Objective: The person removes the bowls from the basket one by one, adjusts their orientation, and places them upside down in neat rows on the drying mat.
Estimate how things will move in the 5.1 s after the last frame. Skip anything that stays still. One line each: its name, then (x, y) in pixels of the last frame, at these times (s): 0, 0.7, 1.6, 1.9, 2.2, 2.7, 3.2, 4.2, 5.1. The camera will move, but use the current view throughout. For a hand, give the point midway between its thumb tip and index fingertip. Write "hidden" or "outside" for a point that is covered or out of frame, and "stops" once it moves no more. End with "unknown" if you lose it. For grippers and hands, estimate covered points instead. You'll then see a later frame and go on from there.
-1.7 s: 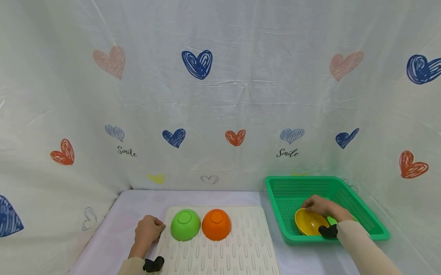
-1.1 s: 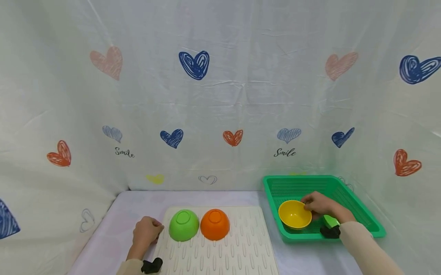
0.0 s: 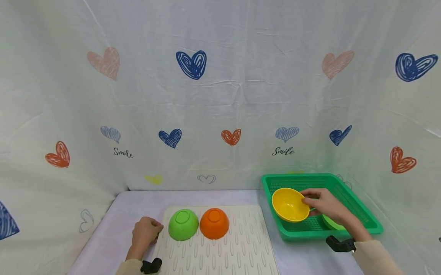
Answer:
yellow plastic bowl: (290, 205) (272, 209) (246, 233) (245, 234) (244, 233) (241, 232) (241, 234) (236, 226) (241, 233)
left hand: (157, 232) (158, 232) (158, 229) (159, 224) (163, 208) (192, 206) (227, 230) (231, 232) (235, 245)
right hand: (299, 200) (283, 204) (257, 227) (256, 229) (255, 228) (252, 226) (252, 227) (255, 215) (243, 234)

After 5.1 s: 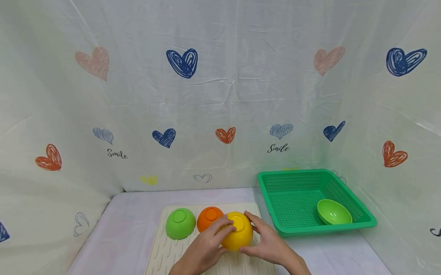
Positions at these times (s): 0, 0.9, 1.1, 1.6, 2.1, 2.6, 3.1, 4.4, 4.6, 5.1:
yellow plastic bowl: (236, 231) (242, 232) (242, 230) (244, 222) stops
left hand: (231, 243) (232, 234) (232, 232) (235, 224) (236, 222) (236, 211) (196, 191) (154, 225) (154, 228) (154, 229)
right hand: (239, 232) (244, 234) (244, 232) (245, 224) (246, 223) (246, 223) (246, 224) (245, 223) (241, 222) (255, 191)

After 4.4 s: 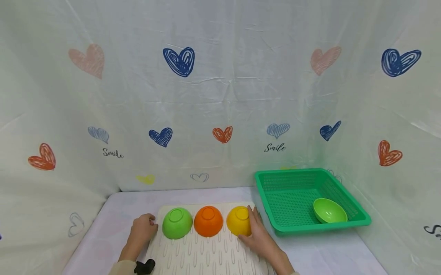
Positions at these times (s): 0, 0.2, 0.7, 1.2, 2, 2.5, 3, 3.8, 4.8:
light green plastic bowl: (330, 212) (330, 212) (330, 212) (330, 212) (330, 212) (327, 211) (323, 211) (305, 206) (287, 199)
right hand: (242, 223) (238, 221) (252, 190) (284, 177) (323, 186) (320, 200) (319, 205) (315, 200) (296, 192)

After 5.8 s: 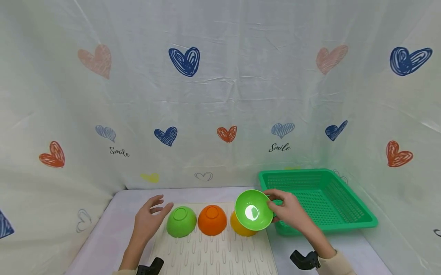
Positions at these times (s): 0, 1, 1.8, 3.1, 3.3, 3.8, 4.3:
light green plastic bowl: (254, 210) (229, 236) (221, 228) (221, 240) (214, 245) (190, 256) (175, 257)
left hand: (164, 201) (218, 234) (217, 236) (214, 245) (207, 248) (185, 258) (167, 261)
right hand: (262, 200) (237, 225) (238, 219) (223, 241) (216, 245) (186, 261) (169, 262)

